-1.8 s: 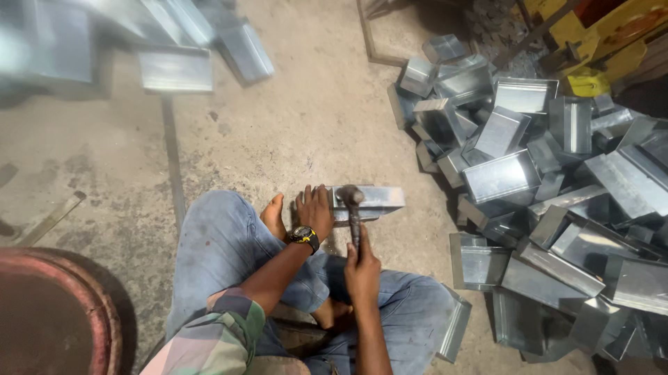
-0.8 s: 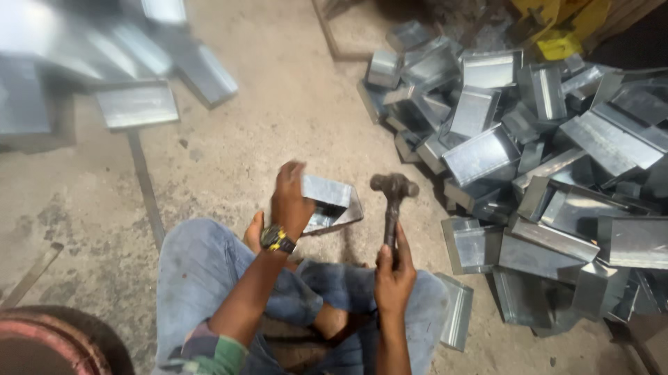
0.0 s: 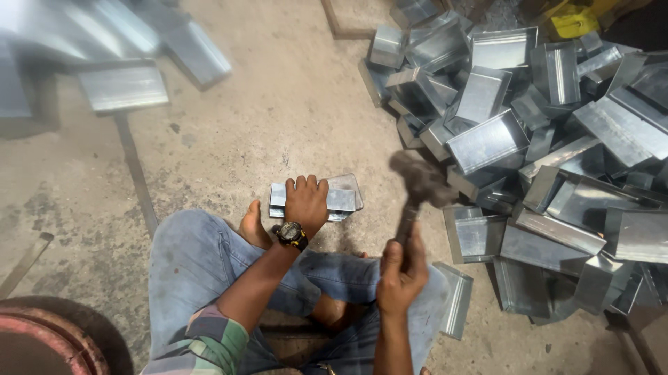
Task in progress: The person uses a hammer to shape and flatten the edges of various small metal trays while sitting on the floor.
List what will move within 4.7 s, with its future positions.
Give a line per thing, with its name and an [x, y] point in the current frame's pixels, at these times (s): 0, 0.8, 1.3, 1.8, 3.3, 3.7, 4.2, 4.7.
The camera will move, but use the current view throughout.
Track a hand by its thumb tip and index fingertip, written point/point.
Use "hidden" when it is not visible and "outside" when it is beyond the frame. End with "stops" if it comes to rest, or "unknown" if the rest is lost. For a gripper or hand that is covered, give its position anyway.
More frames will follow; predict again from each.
ball-peen hammer: [411, 208] [523, 218] [403, 182] [404, 190] [389, 217] [385, 221] [347, 216] [397, 240]
small sheet-metal tray: [312, 202] [350, 184] [353, 184] [334, 186] [318, 197] [320, 199] [333, 195] [257, 91]
left hand: [318, 195]/[320, 191] [324, 201]/[319, 183] [324, 199]/[320, 185] [323, 192]/[326, 179] [324, 191]/[327, 186] [285, 197]/[277, 172] [308, 206]/[299, 195] [233, 118]/[233, 122]
right hand: [394, 244]/[412, 222] [447, 249]/[511, 241] [386, 237]/[409, 203] [393, 237]/[412, 207] [374, 248]/[389, 228] [375, 253]/[391, 231] [343, 254]/[355, 232] [378, 244]/[396, 230]

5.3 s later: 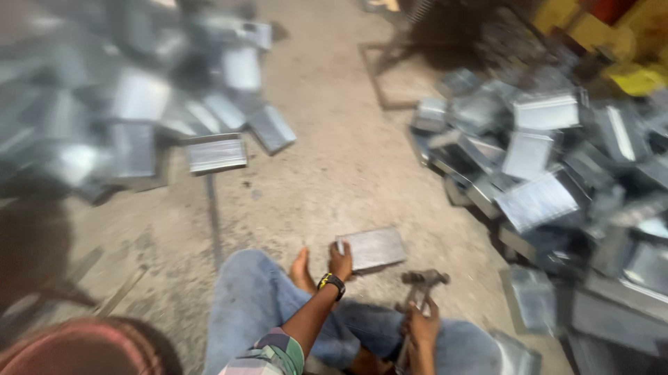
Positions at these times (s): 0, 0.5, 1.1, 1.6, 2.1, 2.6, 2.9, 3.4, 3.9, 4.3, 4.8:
ball-peen hammer: [420, 299] [410, 315] [401, 299] [403, 323] [418, 294] [418, 283] [425, 285] [447, 277] [425, 271] [428, 283] [470, 296]
small sheet-metal tray: [515, 354] [515, 354] [515, 354] [473, 277] [383, 255] [373, 246] [371, 244] [365, 263] [367, 260] [377, 262] [371, 240]
rectangular steel anvil block: [371, 249] [362, 262] [365, 267] stops
left hand: [344, 231]/[331, 233] [342, 246]/[327, 241] [480, 352]/[486, 353] [425, 294]/[424, 292] [378, 264]/[363, 235] [373, 253]/[367, 221] [370, 257]/[370, 236] [362, 277]/[365, 254] [366, 277]/[366, 251] [363, 248]/[362, 236] [377, 254]/[368, 230]
right hand: [412, 302]/[425, 295] [397, 316]/[414, 308] [394, 327]/[407, 313] [391, 320]/[405, 303] [413, 312]/[421, 299] [415, 315]/[426, 296] [418, 320]/[427, 302] [425, 305]/[439, 290] [417, 304]/[427, 287] [423, 311]/[435, 296] [444, 330]/[465, 312]

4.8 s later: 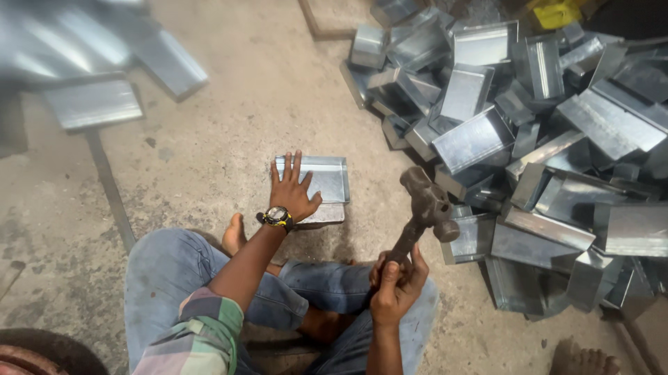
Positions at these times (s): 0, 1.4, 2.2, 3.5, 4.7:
ball-peen hammer: [414, 229] [370, 207] [486, 268] [366, 219] [355, 211]
small sheet-metal tray: [311, 180] [311, 202] [305, 195] [304, 201] [319, 191]
left hand: [319, 193]/[308, 168] [308, 182]/[308, 171] [313, 200]/[308, 183] [304, 193]/[305, 177] [284, 199]/[278, 182]
right hand: [390, 265]/[410, 245] [363, 243]/[373, 223] [438, 288]/[466, 257] [361, 242]/[368, 228] [334, 232]/[336, 231]

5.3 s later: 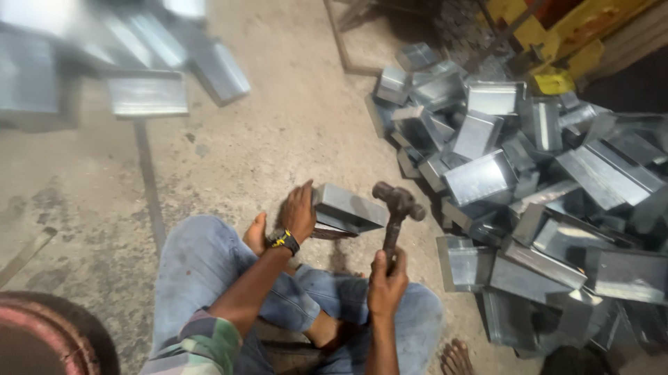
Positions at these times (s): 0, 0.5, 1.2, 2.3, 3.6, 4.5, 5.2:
ball-peen hammer: [394, 227] [393, 228] [408, 235] [373, 230] [393, 236] [410, 205] [401, 233]
small sheet-metal tray: [348, 209] [349, 219] [346, 208] [326, 209] [337, 213] [364, 210] [334, 211]
left hand: [311, 202]/[313, 179] [342, 203]/[343, 199] [322, 204]/[323, 188] [333, 211]/[335, 201] [343, 207]/[346, 203] [337, 222]/[336, 207] [340, 214]/[344, 203]
right hand: [380, 249]/[383, 244] [394, 251]/[409, 233] [402, 271]/[414, 252] [374, 258]/[384, 239] [387, 264]/[399, 245] [397, 244]/[414, 217] [389, 262]/[405, 244]

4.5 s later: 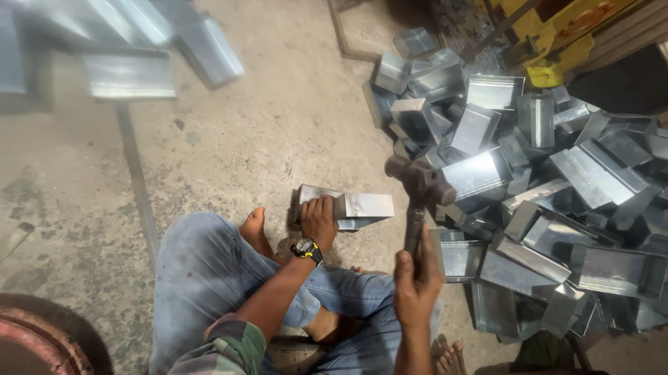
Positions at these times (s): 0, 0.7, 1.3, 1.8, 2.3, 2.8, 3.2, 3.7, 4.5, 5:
ball-peen hammer: [416, 214] [400, 238] [385, 241] [371, 269] [368, 266] [364, 255] [370, 259] [367, 263] [385, 258] [391, 226]
small sheet-metal tray: [361, 209] [331, 210] [331, 211] [248, 76] hidden hidden hidden hidden hidden hidden
small sheet-metal tray: hidden hidden hidden [470, 223] [470, 223] [463, 225] [396, 225] [322, 209] [319, 213] [327, 214]
left hand: [333, 220]/[332, 205] [337, 213]/[342, 202] [322, 220]/[323, 203] [222, 77]/[236, 81] [411, 231]/[415, 216] [459, 248]/[457, 228] [413, 241]/[405, 236] [318, 242]/[315, 225] [336, 212]/[332, 178] [335, 226]/[337, 188]
right hand: [400, 254]/[419, 227] [386, 268]/[403, 250] [375, 267]/[386, 252] [363, 281]/[373, 270] [358, 280]/[369, 270] [367, 283]/[376, 272] [359, 278]/[371, 266] [360, 273]/[369, 264] [378, 281]/[392, 265] [387, 252]/[400, 238]

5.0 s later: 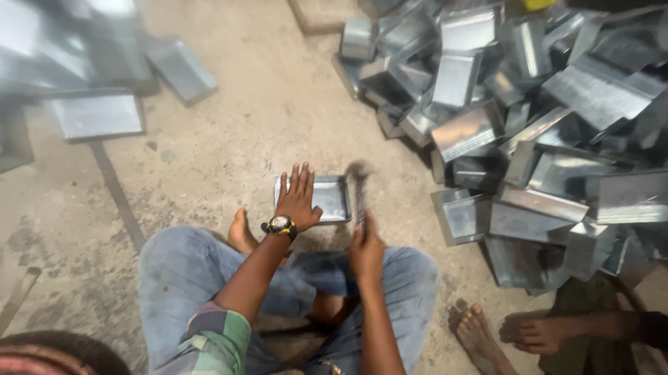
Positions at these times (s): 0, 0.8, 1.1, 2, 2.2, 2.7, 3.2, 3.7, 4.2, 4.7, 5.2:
ball-peen hammer: [360, 197] [364, 208] [386, 207] [359, 216] [377, 199] [377, 215] [420, 211] [383, 211] [372, 220] [343, 188] [317, 210]
small sheet-metal tray: [312, 199] [324, 203] [305, 193] [307, 199] [309, 203] [307, 205] [308, 200] [305, 196] [314, 202] [337, 190] [339, 188]
left hand: [316, 209]/[308, 171] [303, 194]/[305, 180] [318, 199]/[305, 159] [318, 209]/[309, 169] [318, 216]/[311, 175] [303, 183]/[305, 182] [313, 201]/[313, 187] [308, 196]/[309, 188] [284, 200]/[275, 178] [296, 207]/[286, 186] [296, 202]/[291, 186]
right hand: [362, 223]/[371, 206] [361, 241]/[372, 222] [377, 237]/[391, 218] [357, 245]/[366, 226] [367, 238]/[380, 219] [372, 246]/[383, 229] [393, 250]/[414, 229] [375, 248]/[386, 230] [367, 247]/[376, 227] [333, 223]/[346, 201] [327, 245]/[331, 226]

